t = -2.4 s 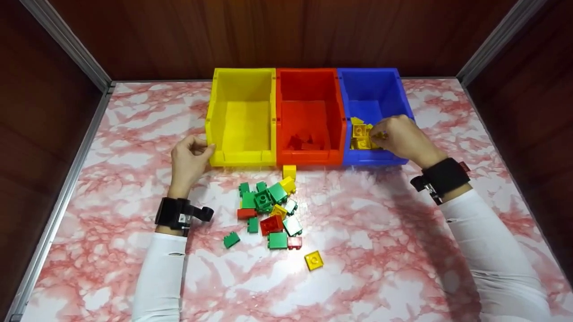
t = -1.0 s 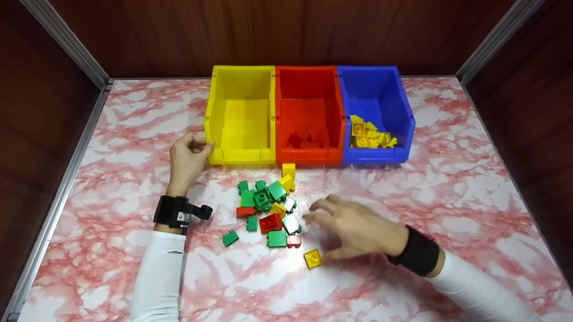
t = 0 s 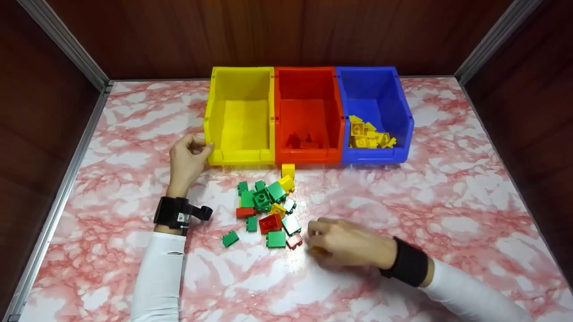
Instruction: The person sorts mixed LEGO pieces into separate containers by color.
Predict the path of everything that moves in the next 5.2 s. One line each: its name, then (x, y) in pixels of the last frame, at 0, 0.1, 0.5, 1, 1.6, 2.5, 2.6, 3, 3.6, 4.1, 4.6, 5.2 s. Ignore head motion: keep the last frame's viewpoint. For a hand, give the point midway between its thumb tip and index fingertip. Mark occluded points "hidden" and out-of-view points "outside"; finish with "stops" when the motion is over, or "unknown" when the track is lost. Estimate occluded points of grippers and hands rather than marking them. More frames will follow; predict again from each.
yellow square LEGO brick: (319, 251) (326, 241) (359, 180) (385, 139) stops
yellow square LEGO brick: (286, 182) (286, 182) (286, 182) (286, 182) (286, 182) (286, 182) (286, 182) (288, 187) (310, 197) (312, 198) (319, 198) (360, 150)
right hand: (317, 249) (322, 241) (354, 185) (383, 139) (381, 135) (298, 182) (293, 182) (294, 185) (316, 194) (309, 200) (318, 199) (353, 156)

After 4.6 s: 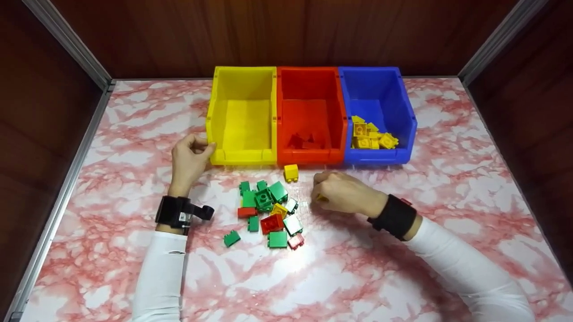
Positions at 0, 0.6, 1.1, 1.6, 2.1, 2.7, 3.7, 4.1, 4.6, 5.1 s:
yellow square LEGO brick: (321, 199) (362, 151) (379, 115) (372, 123) stops
yellow square LEGO brick: (291, 172) (291, 172) (291, 172) (291, 172) (291, 172) (291, 172) (293, 178) (302, 186) (303, 186) (334, 173)
right hand: (320, 200) (356, 156) (376, 113) (373, 117) (368, 113) (315, 158) (298, 185) (305, 186) (301, 189) (328, 176)

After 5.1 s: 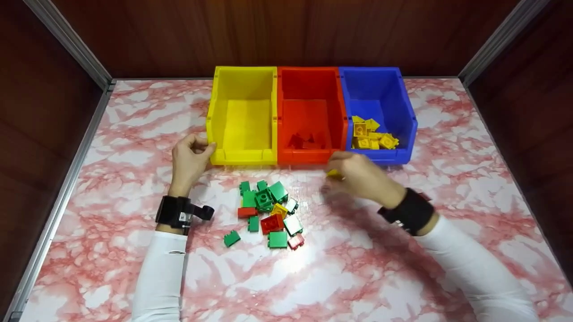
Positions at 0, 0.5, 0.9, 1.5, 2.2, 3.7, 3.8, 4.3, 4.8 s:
yellow square LEGO brick: (334, 174) (381, 126) (379, 121) (378, 122) (377, 117) stops
left hand: (216, 142) (216, 142) (216, 142) (216, 142) (216, 142) (217, 136) (219, 134) (254, 147) (279, 187)
right hand: (329, 176) (376, 126) (376, 121) (376, 119) (417, 112) (414, 134) stops

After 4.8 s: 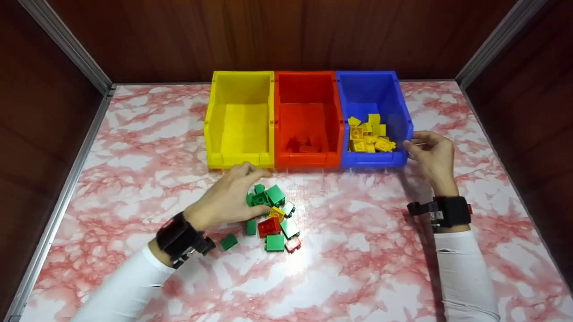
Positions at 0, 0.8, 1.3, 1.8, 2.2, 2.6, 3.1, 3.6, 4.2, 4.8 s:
green square LEGO brick: (259, 201) (249, 168) (243, 130) hidden hidden hidden (239, 144) stops
green square LEGO brick: (276, 195) (276, 195) (276, 195) (276, 195) (276, 195) (276, 195) (276, 195) (282, 194) (278, 190) (252, 160)
left hand: (276, 190) (260, 174) (251, 136) (248, 133) (248, 142) (258, 131) (284, 168) (291, 197) (285, 197) (259, 159)

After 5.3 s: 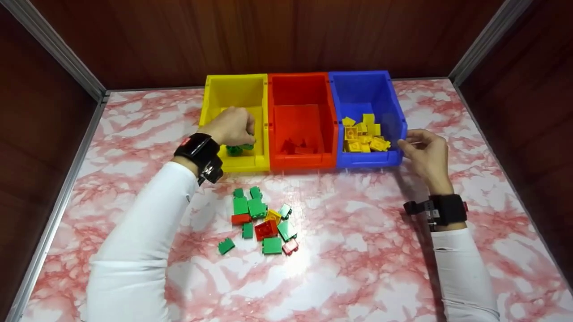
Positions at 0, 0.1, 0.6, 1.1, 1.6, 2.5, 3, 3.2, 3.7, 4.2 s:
green square LEGO brick: (256, 207) (256, 207) (256, 207) (256, 207) (256, 207) (263, 213) (259, 188) (254, 169) (241, 141) hidden
left hand: (255, 138) (253, 139) (257, 149) (259, 142) (265, 168) (268, 215) (266, 192) (262, 176) (246, 142) (244, 143)

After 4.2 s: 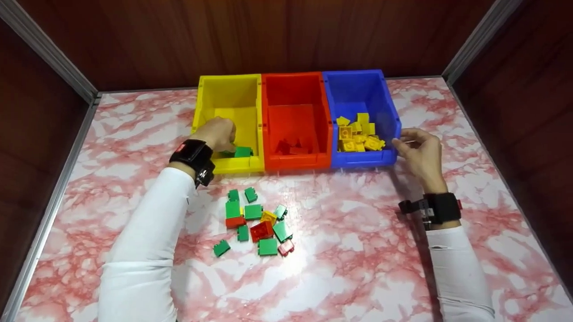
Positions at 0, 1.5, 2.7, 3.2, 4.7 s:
small green LEGO brick: (251, 195) (258, 194) (236, 142) (247, 150) (240, 151)
left hand: (238, 144) (262, 194) (244, 148) (250, 149) (245, 202)

